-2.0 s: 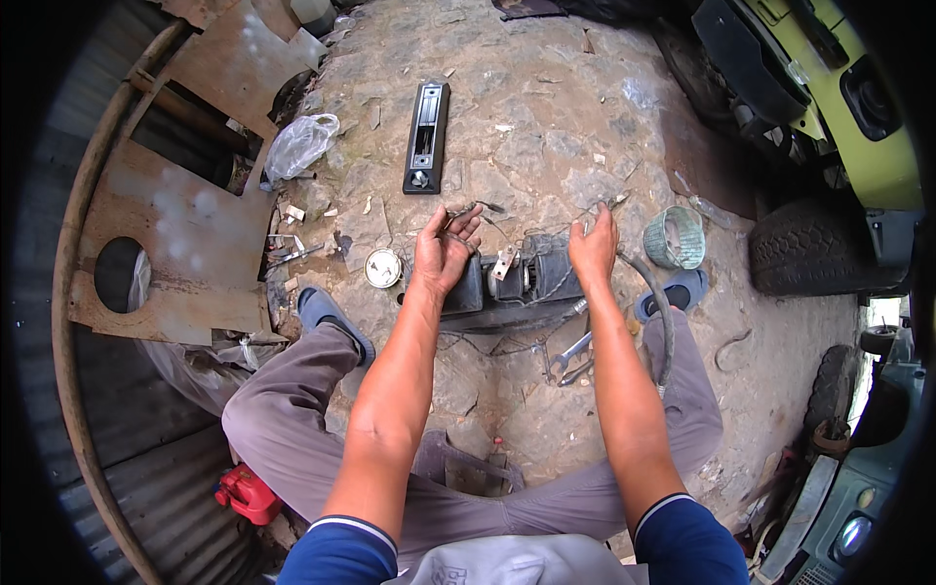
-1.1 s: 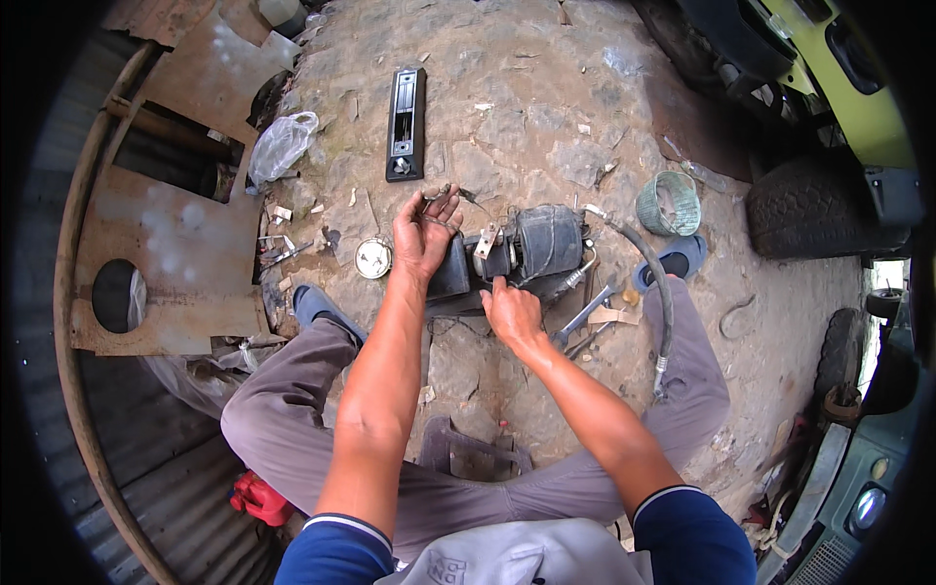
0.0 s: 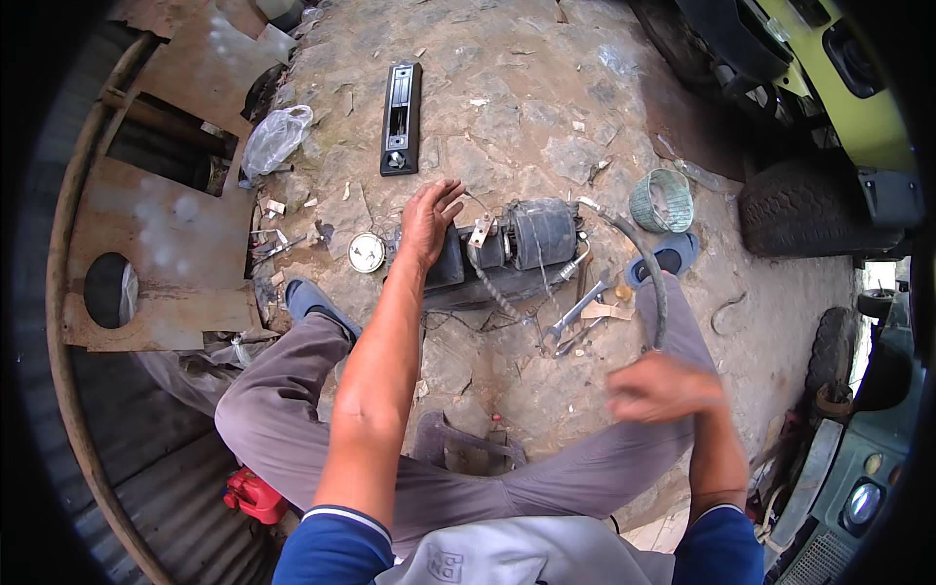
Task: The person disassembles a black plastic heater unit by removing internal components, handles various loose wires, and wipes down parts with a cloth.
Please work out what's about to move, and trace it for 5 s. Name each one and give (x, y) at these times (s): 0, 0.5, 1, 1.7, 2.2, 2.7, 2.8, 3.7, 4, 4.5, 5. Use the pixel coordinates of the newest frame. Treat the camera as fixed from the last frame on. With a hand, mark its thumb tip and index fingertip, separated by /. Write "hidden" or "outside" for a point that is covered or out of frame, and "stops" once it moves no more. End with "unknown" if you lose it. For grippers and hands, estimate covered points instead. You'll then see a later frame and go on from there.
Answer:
long thin twisted wire: (524, 319) (713, 110) (545, 127) (522, 180) (541, 261) (511, 310) (516, 309) (497, 185) (548, 180) (586, 233) (615, 241)
left hand: (438, 183)/(448, 180) (465, 198)/(467, 194) (486, 212)/(481, 203) (500, 229)/(490, 213) (504, 235)/(492, 217) (508, 237)/(503, 216) (510, 236)/(504, 222) (465, 200)/(475, 198) (437, 194)/(443, 194) (413, 194)/(421, 194) (418, 191)/(427, 192)
right hand: (620, 406)/(632, 397) (778, 75)/(768, 80) (525, 229)/(535, 220) (518, 229)/(521, 224) (615, 251)/(614, 257) (484, 400)/(489, 391) (488, 389)/(488, 381) (492, 211)/(501, 203) (654, 157)/(644, 160) (707, 242)/(707, 257) (830, 277)/(822, 275)

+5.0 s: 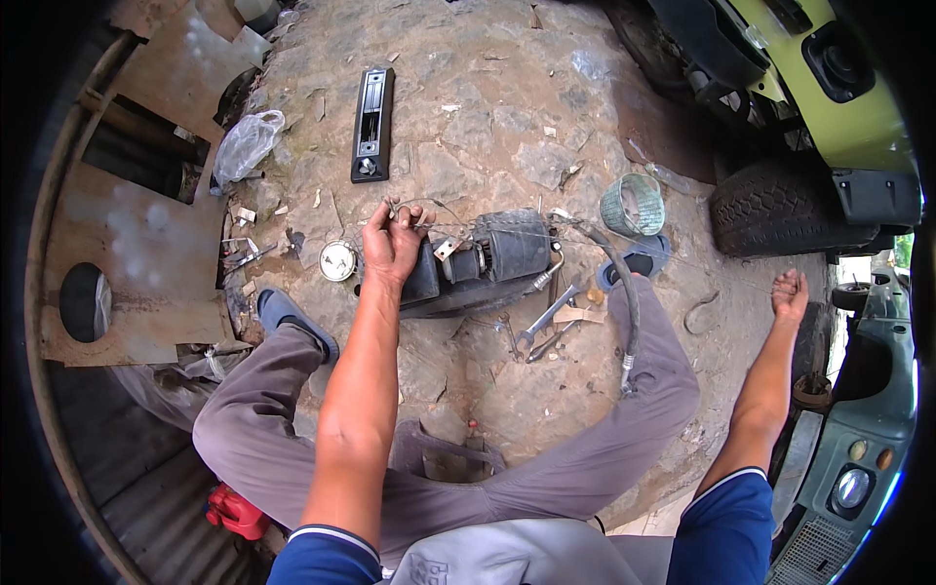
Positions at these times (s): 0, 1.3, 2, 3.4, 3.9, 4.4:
long thin twisted wire: (585, 246) (546, 175) (495, 321) hidden (608, 214) (501, 253)
left hand: (388, 198)/(397, 200) (393, 207)/(410, 198) (395, 201)/(416, 192) (461, 267)/(446, 252) (460, 270)/(447, 250) (467, 276)/(455, 259)
right hand: (801, 274)/(792, 272) (635, 157)/(632, 159) (515, 390)/(516, 385) unknown

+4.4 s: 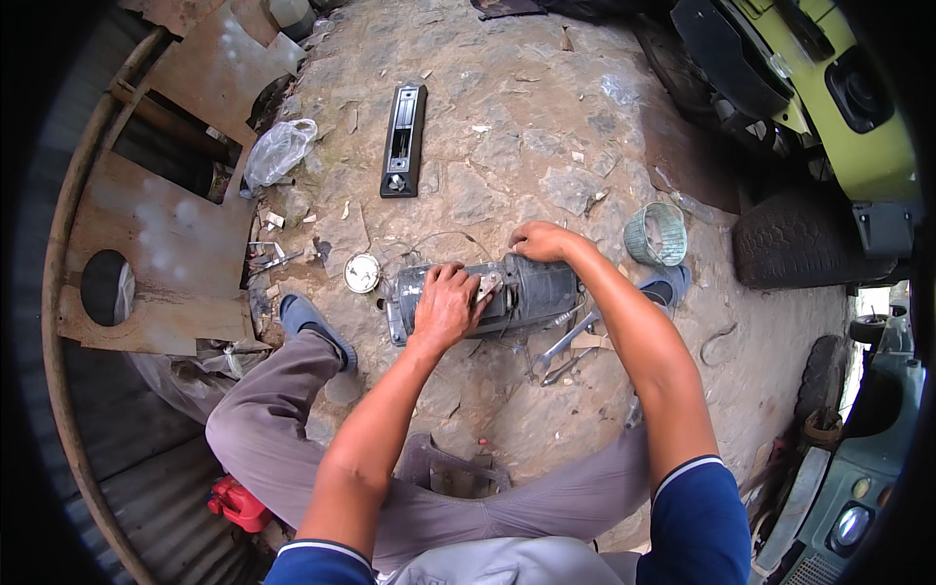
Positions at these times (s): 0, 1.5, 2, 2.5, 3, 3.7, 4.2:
long thin twisted wire: (524, 278) (557, 167) (536, 219) (502, 225) (497, 241) (583, 336) (592, 327)
left hand: (489, 299)/(477, 282) (489, 305)/(480, 283) (485, 288)/(472, 274) (485, 290)/(472, 277) (486, 286)/(473, 275) (482, 276)/(466, 264) (480, 275)/(465, 267)
right hand: (517, 253)/(512, 246) (591, 85)/(589, 76) (535, 184)/(527, 176) (525, 229)/(525, 215) (519, 303)/(518, 283) (678, 419)/(682, 420) (841, 495)/(838, 491)

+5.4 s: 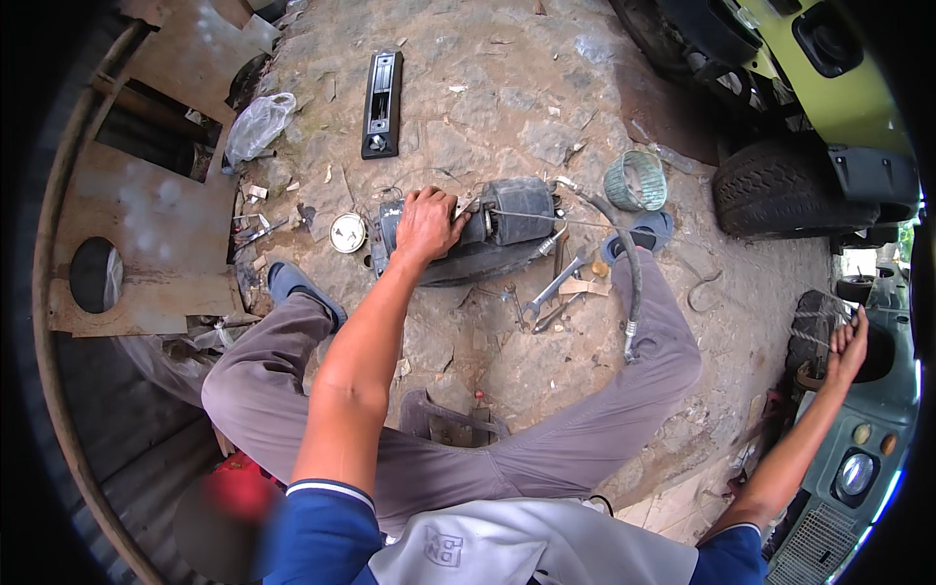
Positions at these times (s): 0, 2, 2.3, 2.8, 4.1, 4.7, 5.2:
long thin twisted wire: (702, 256) (634, 191) hidden hidden hidden hidden hidden
left hand: (468, 216)/(453, 209) (412, 211)/(402, 198) (424, 214)/(398, 197) (428, 216)/(400, 196) (496, 206)/(508, 220) (497, 215)/(506, 228) (513, 234)/(517, 253)
right hand: (863, 312)/(856, 327) (650, 220)/(652, 213) (488, 215)/(503, 197) (495, 209)/(510, 201) (479, 189)/(497, 186) (483, 195)/(495, 188) (488, 210)/(507, 208)

